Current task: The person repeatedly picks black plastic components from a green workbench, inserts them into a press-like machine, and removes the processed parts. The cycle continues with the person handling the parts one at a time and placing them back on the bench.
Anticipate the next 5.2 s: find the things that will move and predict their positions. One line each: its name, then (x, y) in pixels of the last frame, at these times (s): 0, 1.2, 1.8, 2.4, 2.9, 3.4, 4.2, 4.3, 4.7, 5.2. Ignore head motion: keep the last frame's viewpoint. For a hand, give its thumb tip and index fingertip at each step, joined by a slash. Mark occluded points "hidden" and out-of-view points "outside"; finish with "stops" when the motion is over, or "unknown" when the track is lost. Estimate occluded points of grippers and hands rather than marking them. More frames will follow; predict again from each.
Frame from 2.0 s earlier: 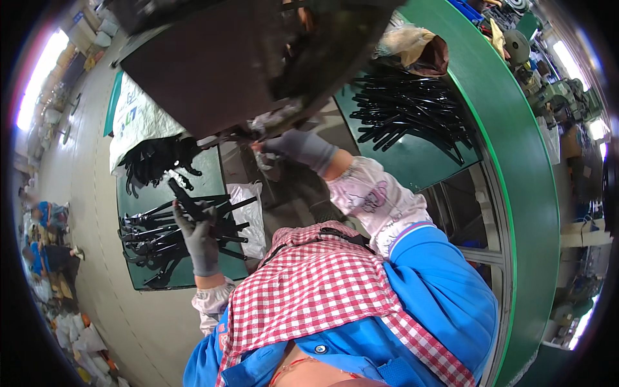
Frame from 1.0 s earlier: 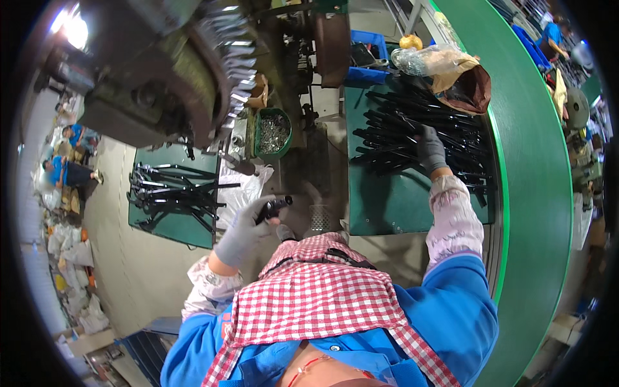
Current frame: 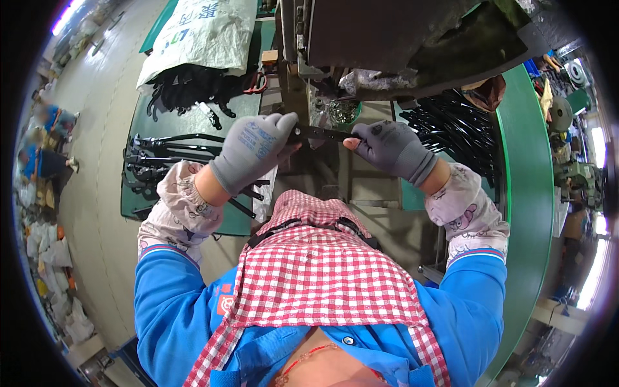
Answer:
black hooked bracket: (295, 134) (290, 80) (287, 86) hidden hidden hidden hidden hidden hidden hidden
bent black rod: (348, 138) (363, 178) (364, 168) (245, 163) hidden hidden hidden hidden hidden hidden
black hooked bracket: (209, 115) (209, 115) (209, 115) (209, 115) (207, 108) (284, 178) (346, 152) (345, 155) (306, 165) (312, 113)
bent black rod: hidden hidden hidden hidden hidden hidden (423, 145) (414, 155) (360, 159) (354, 114)
left hand: (297, 144)/(290, 119) (335, 150)/(337, 137) (363, 176)/(369, 178) (202, 120)/(205, 108) (207, 97)/(204, 89) (278, 166)/(283, 153) (351, 171)/(354, 137) (349, 173)/(351, 136) (307, 185)/(309, 153) (311, 123)/(310, 105)
right hand: (347, 143)/(362, 135) (345, 107)/(347, 103) (352, 109)/(359, 106) (353, 121)/(356, 113) (327, 109)/(325, 103) (374, 100)/(378, 91) (431, 154)/(436, 140) (421, 163)/(425, 147) (361, 169)/(379, 155) (347, 120)/(357, 96)

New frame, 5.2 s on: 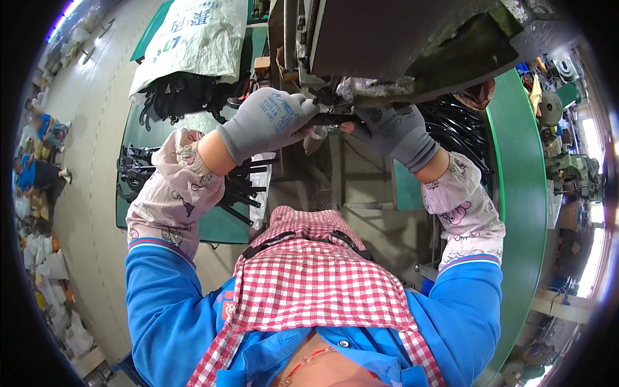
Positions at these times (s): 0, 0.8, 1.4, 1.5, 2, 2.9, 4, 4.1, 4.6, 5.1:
black hooked bracket: (308, 119) (309, 106) (282, 78) (259, 99) (131, 151) hidden hidden hidden hidden hidden
bent black rod: (348, 119) (385, 184) (361, 161) (346, 167) (204, 147) hidden hidden hidden hidden hidden
black hooked bracket: (218, 116) (218, 116) (218, 116) (218, 116) (218, 116) (244, 153) (323, 169) (322, 165) (298, 157) (297, 117)
bent black rod: hidden hidden hidden hidden hidden hidden (412, 117) (411, 138) (351, 147) (348, 114)
left hand: (307, 129)/(305, 112) (304, 113)/(307, 91) (389, 196)/(391, 201) (365, 184)/(370, 190) (199, 151)/(199, 156) (239, 154)/(249, 157) (329, 185)/(324, 157) (326, 182)/(324, 152) (295, 172)/(294, 143) (296, 126)/(295, 104)
right hand: (342, 125)/(351, 101) (340, 135)/(338, 145) (343, 111)/(349, 108) (345, 114)/(351, 109) (347, 132)/(350, 127) (320, 112)/(313, 99) (411, 126)/(409, 117) (405, 140)/(406, 130) (353, 152)/(366, 144) (351, 125)/(355, 108)

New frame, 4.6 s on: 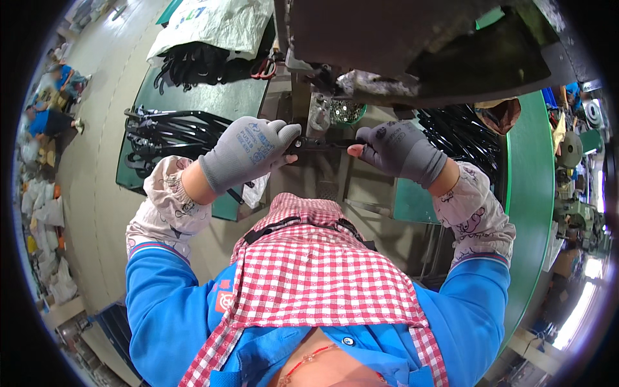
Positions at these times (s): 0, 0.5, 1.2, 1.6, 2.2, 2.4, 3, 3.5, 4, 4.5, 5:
black hooked bracket: (295, 144) (301, 104) (306, 102) (307, 103) (310, 93) (294, 71) (264, 70) hidden hidden hidden hidden
bent black rod: (350, 144) (353, 109) (358, 117) (362, 126) (390, 183) (356, 185) (337, 151) (214, 145) hidden hidden hidden
black hooked bracket: hidden hidden hidden hidden hidden hidden hidden hidden (226, 73) (209, 107) (296, 171)
left hand: (289, 159)/(292, 130) (297, 112)/(300, 89) (298, 113)/(300, 93) (293, 114)/(301, 95) (303, 99)/(315, 78) (324, 147)/(329, 130) (341, 173)/(350, 170) (184, 135)/(186, 150) (235, 83)/(236, 76) (177, 130)/(181, 115) (244, 196)/(252, 160)
right hand: (352, 149)/(369, 144) (355, 121)/(365, 105) (357, 121)/(369, 120) (352, 120)/(367, 140) (354, 129)/(351, 150) (350, 102)/(353, 107) (357, 114)/(366, 107) (365, 119)/(369, 107) (368, 119)/(367, 110) (346, 109)/(340, 106) (330, 113)/(323, 111)

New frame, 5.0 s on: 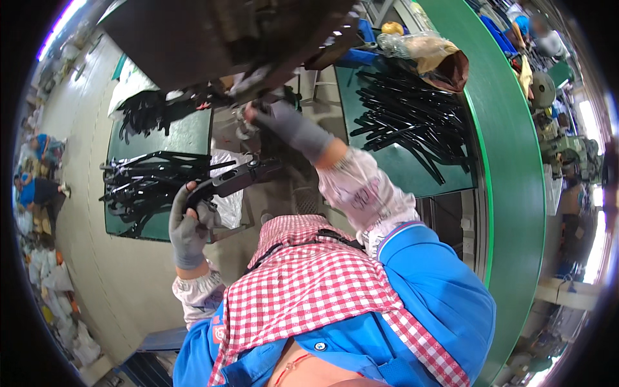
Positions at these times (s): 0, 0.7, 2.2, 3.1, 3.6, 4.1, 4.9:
black hooked bracket: (232, 180) (292, 196) (231, 121) (228, 89) (106, 175) hidden hidden
bent black rod: hidden (393, 130) (277, 116) (287, 151) (162, 171) hidden hidden
black hooked bracket: hidden hidden hidden hidden hidden (156, 120) (158, 184)
left hand: (190, 211)/(195, 181) (297, 212)/(295, 191) (229, 133)/(222, 119) (319, 188)/(325, 193) (153, 162)/(162, 160) (170, 130)/(166, 125) (143, 183)/(161, 172)
right hand: (249, 121)/(250, 121) (385, 141)/(382, 131) (267, 126)/(265, 103) (303, 106)/(312, 103) (306, 109)/(305, 96) (306, 120)/(305, 108) (245, 108)/(245, 106)

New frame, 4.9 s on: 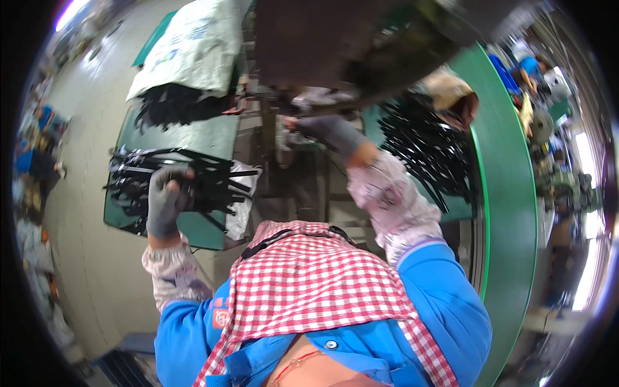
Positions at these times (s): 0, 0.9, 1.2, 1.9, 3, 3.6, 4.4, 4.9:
black hooked bracket: (189, 184) (303, 206) (305, 189) (271, 132) (280, 128) (276, 129) (224, 143) (133, 241)
bent black rod: hidden (391, 158) (367, 174) (308, 131) (317, 135) (334, 139) (322, 162) (207, 237)
left hand: (174, 180)/(191, 171) (318, 219)/(303, 202) (308, 204)/(305, 178) (272, 143)/(271, 124) (272, 139)/(272, 123) (270, 142)/(271, 121) (200, 162)/(162, 147) (175, 228)/(172, 225)
right hand: (288, 122)/(285, 119) (387, 166)/(387, 159) (368, 183)/(372, 170) (308, 136)/(317, 117) (308, 145)/(316, 144) (327, 148)/(339, 128) (362, 181)/(367, 180) (195, 216)/(190, 185)

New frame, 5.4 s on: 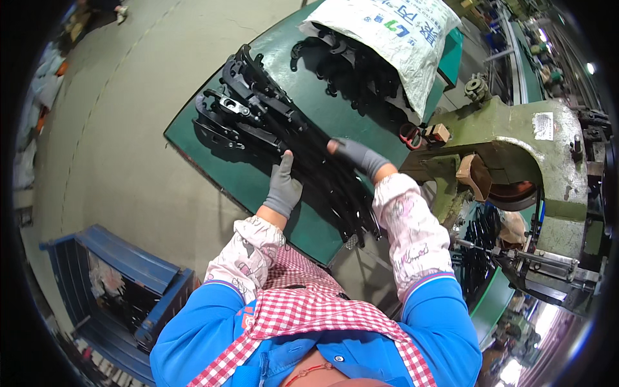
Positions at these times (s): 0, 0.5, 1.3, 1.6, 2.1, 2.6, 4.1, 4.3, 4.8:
bundle of black rod assemblies: (295, 145) (305, 152) outside outside (484, 372) (477, 366) (477, 349) stops
left hand: (291, 160)/(295, 151) (279, 151)/(298, 147) outside/(417, 364) outside/(436, 375) (478, 358)/(467, 360) (478, 357)/(472, 357) (419, 336)/(421, 321) (404, 329)/(405, 313) (371, 259)/(360, 233)
right hand: (325, 145)/(324, 144) (293, 187)/(304, 155) outside/(415, 370) outside/(433, 374) (463, 363)/(466, 360) (472, 359)/(470, 359) (455, 342)/(469, 329) (442, 326)/(451, 315) (446, 204)/(449, 195)

